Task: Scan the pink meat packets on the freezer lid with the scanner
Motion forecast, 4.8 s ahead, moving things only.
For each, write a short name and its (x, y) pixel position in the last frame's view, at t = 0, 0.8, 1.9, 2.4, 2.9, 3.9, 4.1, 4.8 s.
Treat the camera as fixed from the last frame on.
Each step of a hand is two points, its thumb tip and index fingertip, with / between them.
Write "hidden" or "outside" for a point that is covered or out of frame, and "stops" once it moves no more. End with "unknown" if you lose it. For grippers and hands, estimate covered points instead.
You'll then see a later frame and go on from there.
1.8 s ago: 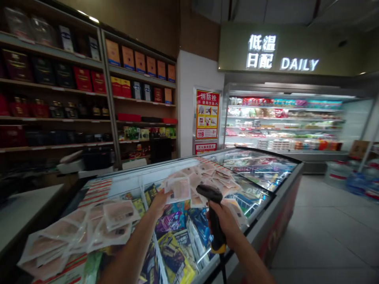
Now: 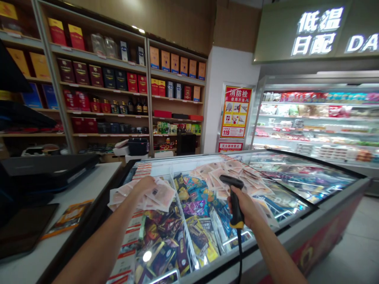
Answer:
black and yellow barcode scanner: (236, 200) (277, 207) (252, 202) (233, 201) (233, 198) (268, 205) (276, 207) (265, 207)
pink meat packet: hidden hidden (214, 176) (198, 169) (186, 176) (159, 194) stops
pink meat packet with yellow label: (265, 213) (257, 209) hidden (263, 206) stops
left hand: (155, 174)/(155, 177) (250, 215)/(246, 196) (210, 177)/(209, 177) (192, 169)/(192, 169) unknown
right hand: (231, 187)/(231, 195) (272, 193)/(271, 199) (249, 188)/(246, 194) (230, 188)/(227, 195) (229, 185)/(228, 192) (264, 191)/(262, 196) (271, 193)/(269, 198) (260, 193)/(258, 199)

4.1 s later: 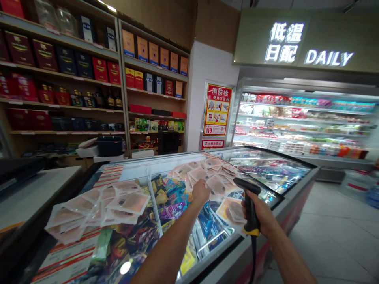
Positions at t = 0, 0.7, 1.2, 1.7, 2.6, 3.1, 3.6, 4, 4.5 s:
black and yellow barcode scanner: (250, 205) (240, 207) (213, 207) (209, 207) (199, 196) (199, 197) (217, 199) (235, 202) (245, 204)
pink meat packet: (199, 177) (205, 174) (179, 167) (174, 169) (170, 173) (135, 200) (120, 210) stops
left hand: (209, 189)/(205, 183) (198, 169)/(196, 168) (172, 160)/(170, 160) (166, 161)/(165, 161) (164, 164)/(162, 164) (130, 189)/(136, 186) (131, 184)/(131, 180) (195, 184)/(193, 184) unknown
right hand: (246, 192)/(244, 197) (236, 192)/(234, 199) (209, 191)/(207, 204) (205, 192)/(203, 200) (195, 183)/(194, 191) (195, 183)/(194, 191) (213, 186)/(214, 191) (230, 188)/(230, 193) (239, 190)/(239, 196)

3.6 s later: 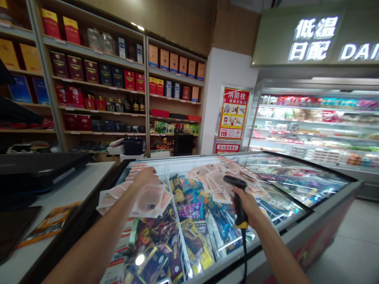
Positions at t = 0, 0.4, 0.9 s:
black and yellow barcode scanner: (238, 201) (257, 206) (267, 209)
left hand: (157, 179)/(157, 176) (214, 185)/(212, 185) unknown
right hand: (234, 187)/(234, 193) (251, 191)/(251, 197) (261, 195)/(261, 200)

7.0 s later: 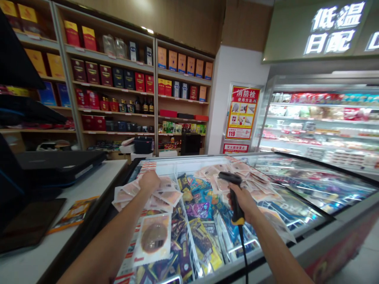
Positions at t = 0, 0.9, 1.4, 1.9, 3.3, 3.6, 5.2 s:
black and yellow barcode scanner: (234, 197) (252, 204) (240, 199) (232, 198) (169, 194) (180, 190) (175, 198)
pink meat packet: hidden (227, 183) (216, 176) (187, 182) (160, 182) stops
pink meat packet with yellow label: (277, 223) (277, 223) (277, 223) (277, 223) (268, 223) (259, 212) (259, 218)
left hand: (161, 176)/(158, 173) (221, 184)/(216, 182) (210, 176)/(208, 176) (182, 178)/(181, 180) (174, 186)/(174, 194) (185, 184)/(185, 189) (186, 189)/(181, 195)
right hand: (230, 183)/(229, 190) (247, 189)/(247, 198) (237, 184)/(234, 192) (228, 184)/(226, 191) (268, 220)/(274, 217) (263, 204)/(267, 206) unknown

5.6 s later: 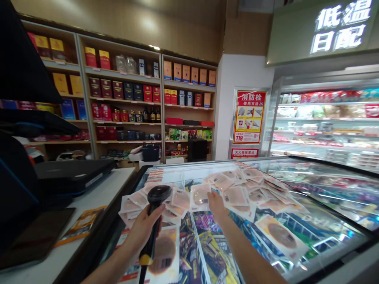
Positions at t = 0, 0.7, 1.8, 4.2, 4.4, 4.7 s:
black and yellow barcode scanner: (153, 221) (159, 219) (221, 224) (203, 213) (181, 209) (153, 211)
pink meat packet: (201, 196) (193, 199) stops
pink meat packet: (236, 196) (236, 196) (253, 195) (245, 194) (233, 190) (202, 195)
left hand: (166, 205)/(161, 215) (171, 208)/(167, 219) (230, 218)/(226, 224) (212, 199)/(208, 208) (192, 195)/(187, 204) (165, 196)/(161, 205)
right hand: (210, 193)/(204, 195) (222, 191)/(228, 184) (260, 188)/(265, 185) (255, 192)/(249, 195) (240, 188)/(235, 190) (210, 192)/(206, 189)

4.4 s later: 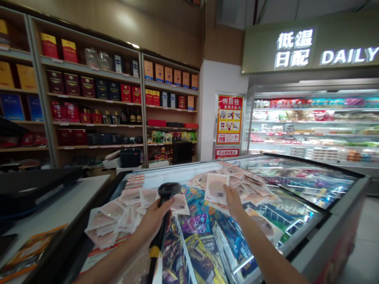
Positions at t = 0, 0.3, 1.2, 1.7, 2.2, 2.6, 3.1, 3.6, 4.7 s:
black and yellow barcode scanner: (163, 215) (130, 222) (171, 223) (196, 220) (211, 224) (196, 221) (140, 231) (115, 244) (150, 229)
pink meat packet: (217, 188) (187, 197) (180, 199) (176, 201) (176, 201) (176, 201) (176, 201) (176, 201) hidden
pink meat packet: hidden (221, 194) (221, 194) (230, 190) (230, 190) (229, 191) (199, 203) (179, 214) (165, 217)
left hand: (175, 198)/(170, 208) (145, 202)/(140, 213) (183, 205)/(179, 218) (208, 205)/(204, 214) (222, 209)/(217, 218) (207, 207)/(203, 217) (154, 211)/(149, 223) (131, 219)/(128, 237) (161, 210)/(158, 224)
right hand: (224, 185)/(220, 188) (195, 193)/(191, 190) (220, 199)/(230, 188) (238, 193)/(238, 192) (237, 193)/(237, 192) (237, 193)/(237, 193) (209, 198)/(209, 199) (191, 210)/(192, 214) (177, 201)/(181, 191)

